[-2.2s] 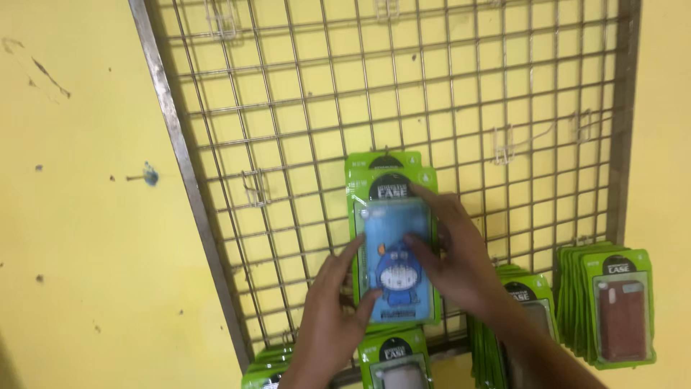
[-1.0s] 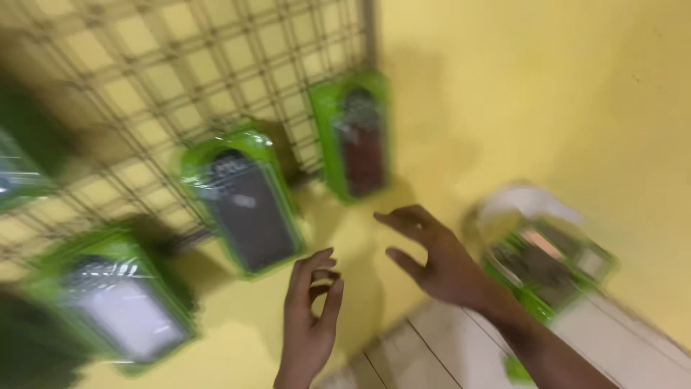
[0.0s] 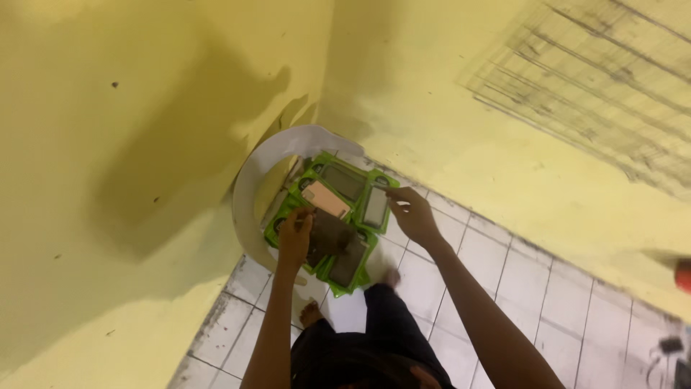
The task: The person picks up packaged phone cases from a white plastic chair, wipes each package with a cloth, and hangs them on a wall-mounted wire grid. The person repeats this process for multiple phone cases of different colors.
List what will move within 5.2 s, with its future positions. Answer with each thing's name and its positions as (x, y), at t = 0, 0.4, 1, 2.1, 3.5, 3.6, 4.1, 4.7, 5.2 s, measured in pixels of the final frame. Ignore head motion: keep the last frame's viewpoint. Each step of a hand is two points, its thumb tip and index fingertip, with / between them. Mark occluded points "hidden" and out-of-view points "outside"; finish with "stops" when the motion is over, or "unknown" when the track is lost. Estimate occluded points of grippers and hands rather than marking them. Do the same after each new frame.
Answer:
pink phone case in green package: (325, 199) (325, 199) (319, 179) (340, 265) (291, 311) (309, 295) (361, 293) (313, 288) (336, 231)
gray-brown wiping cloth: (329, 232) (329, 232) (314, 206) (326, 232) (355, 297) (351, 259) (303, 288) (374, 255) (329, 199)
left hand: (310, 217)/(311, 210) (315, 209)/(303, 201) (314, 201)/(291, 204) (329, 276)/(319, 269) (326, 322)/(285, 304) (317, 308)/(285, 316) (322, 310)/(314, 279) (311, 298)/(294, 287) (327, 236)/(323, 231)
right hand: (391, 202)/(386, 191) (344, 191)/(342, 183) (332, 178)/(332, 175) (337, 233)/(316, 227) (364, 295)/(340, 289) (352, 265)/(342, 263) (331, 305)/(299, 295) (383, 249)/(366, 255) (337, 196)/(333, 187)

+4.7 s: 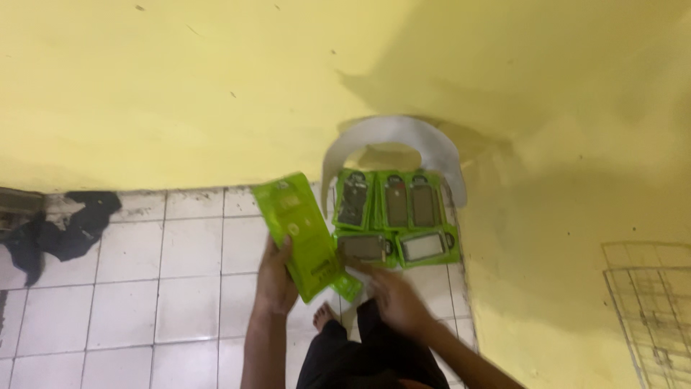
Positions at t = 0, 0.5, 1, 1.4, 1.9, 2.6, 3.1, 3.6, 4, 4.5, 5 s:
pink phone case in green package: (298, 236) (368, 231) (362, 235) (301, 240) (145, 366) outside hidden hidden hidden hidden hidden
gray-brown wiping cloth: (362, 279) (395, 214) (398, 210) (404, 203) stops
left hand: (286, 237)/(289, 217) (357, 227)/(360, 221) (357, 234)/(348, 223) (327, 267)/(300, 237) outside outside unknown
right hand: (373, 286)/(357, 271) (403, 219)/(410, 211) (403, 220)/(406, 213) (303, 248)/(301, 236) (143, 341)/(140, 334) outside unknown

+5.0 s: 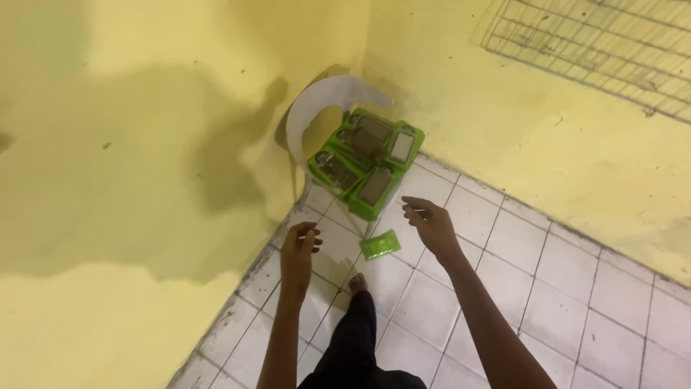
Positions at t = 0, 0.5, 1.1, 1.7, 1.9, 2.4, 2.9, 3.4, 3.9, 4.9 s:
camouflage phone case in green package: (335, 171) (335, 171) (321, 155) (322, 143) (335, 146) (336, 96) (353, 85) (348, 116) (347, 105) (346, 149)
gray-brown wiping cloth: (366, 142) (366, 142) (349, 129) (350, 129) (345, 113) (351, 93) (358, 68) (365, 38) (367, 100) (367, 106)
left hand: (310, 233)/(315, 225) (345, 167)/(331, 161) (345, 157)/(312, 161) (340, 144)/(310, 145) (336, 153)/(340, 149) (330, 136)/(334, 106) (367, 87)/(332, 81) (346, 119)/(340, 112) (327, 119)/(332, 98) (331, 151)/(337, 146)
right hand: (408, 212)/(405, 200) (390, 140)/(390, 134) (358, 146)/(358, 119) (358, 145)/(358, 118) (354, 116)/(353, 101) (371, 125)/(346, 91) (355, 67)/(330, 86) (381, 71)/(356, 26) (396, 147)/(360, 113) (382, 114)/(368, 111)

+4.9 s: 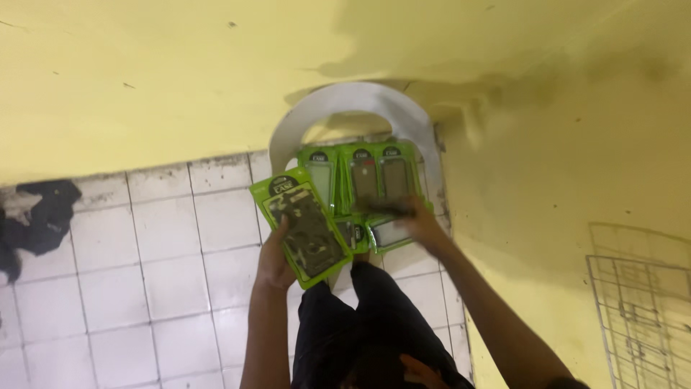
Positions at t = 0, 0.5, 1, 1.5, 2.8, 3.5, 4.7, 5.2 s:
camouflage phone case in green package: (303, 229) (322, 226) (310, 239) (206, 326) hidden hidden hidden hidden
gray-brown wiping cloth: (383, 206) (356, 186) (363, 183) (374, 184) stops
left hand: (284, 216)/(306, 210) (309, 218)/(321, 217) (294, 231)/(309, 228) (181, 330)/(201, 311) unknown
right hand: (394, 224)/(390, 200) (365, 194)/(368, 188) (372, 205)/(385, 185) (205, 291)/(201, 281) unknown

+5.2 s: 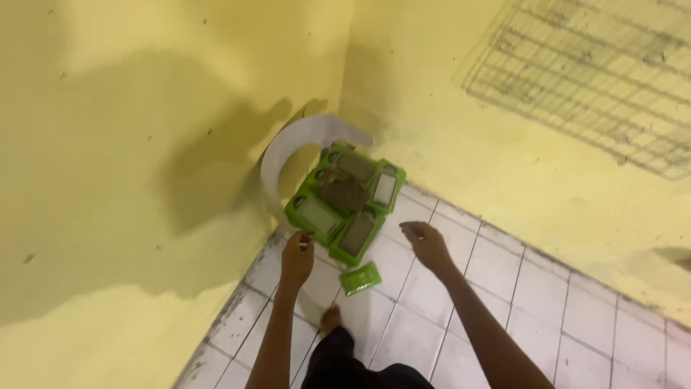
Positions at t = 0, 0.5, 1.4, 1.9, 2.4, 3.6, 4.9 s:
dark gray phone case in green package: (357, 233) (357, 233) (348, 213) (347, 205) (360, 180) (364, 193) (383, 129)
gray-brown wiping cloth: (344, 194) (344, 194) (326, 182) (345, 168) (352, 148) (383, 143) (407, 122)
left hand: (312, 241)/(313, 233) (337, 205)/(327, 196) (352, 220)/(341, 206) (364, 209)/(336, 209) (346, 209)/(351, 180) (357, 210)/(338, 204) (364, 156)/(363, 131)
right hand: (406, 229)/(403, 225) (378, 173)/(378, 169) (338, 189)/(330, 167) (347, 167)/(346, 161) (370, 175)/(342, 143) (393, 156)/(387, 161) (436, 147)/(404, 129)

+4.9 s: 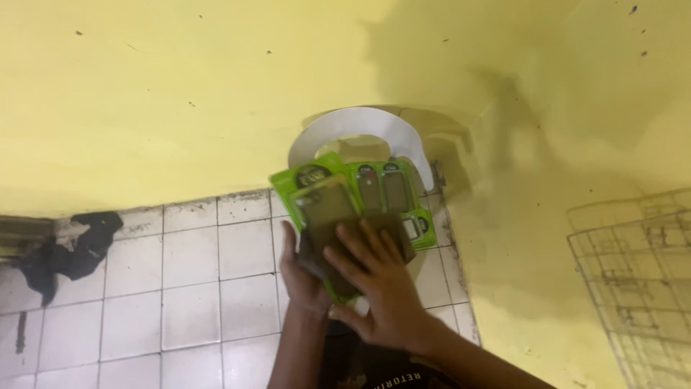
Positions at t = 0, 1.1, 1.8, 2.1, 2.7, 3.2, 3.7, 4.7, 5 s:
dark gray phone case in green package: (331, 225) (363, 223) (358, 224) (342, 211) (348, 257) (324, 259) (329, 273) (173, 350) outside
gray-brown wiping cloth: (348, 249) (407, 156) (371, 204) (361, 235) (378, 220) (359, 260) (364, 209) (333, 235) (333, 235)
left hand: (280, 225)/(329, 203) (339, 220)/(362, 205) (320, 222)/(349, 199) (304, 216)/(341, 183) (332, 252)/(337, 248) (299, 251)/(316, 240) (306, 265)/(321, 258) (157, 387)/(81, 384) outside
right hand: (337, 304)/(334, 250) (423, 184)/(410, 154) (364, 259)/(363, 195) (349, 300)/(339, 240) (403, 251)/(386, 227) (387, 285)/(358, 275) (374, 214)/(380, 209) (164, 329)/(163, 324) (52, 372)/(38, 366)

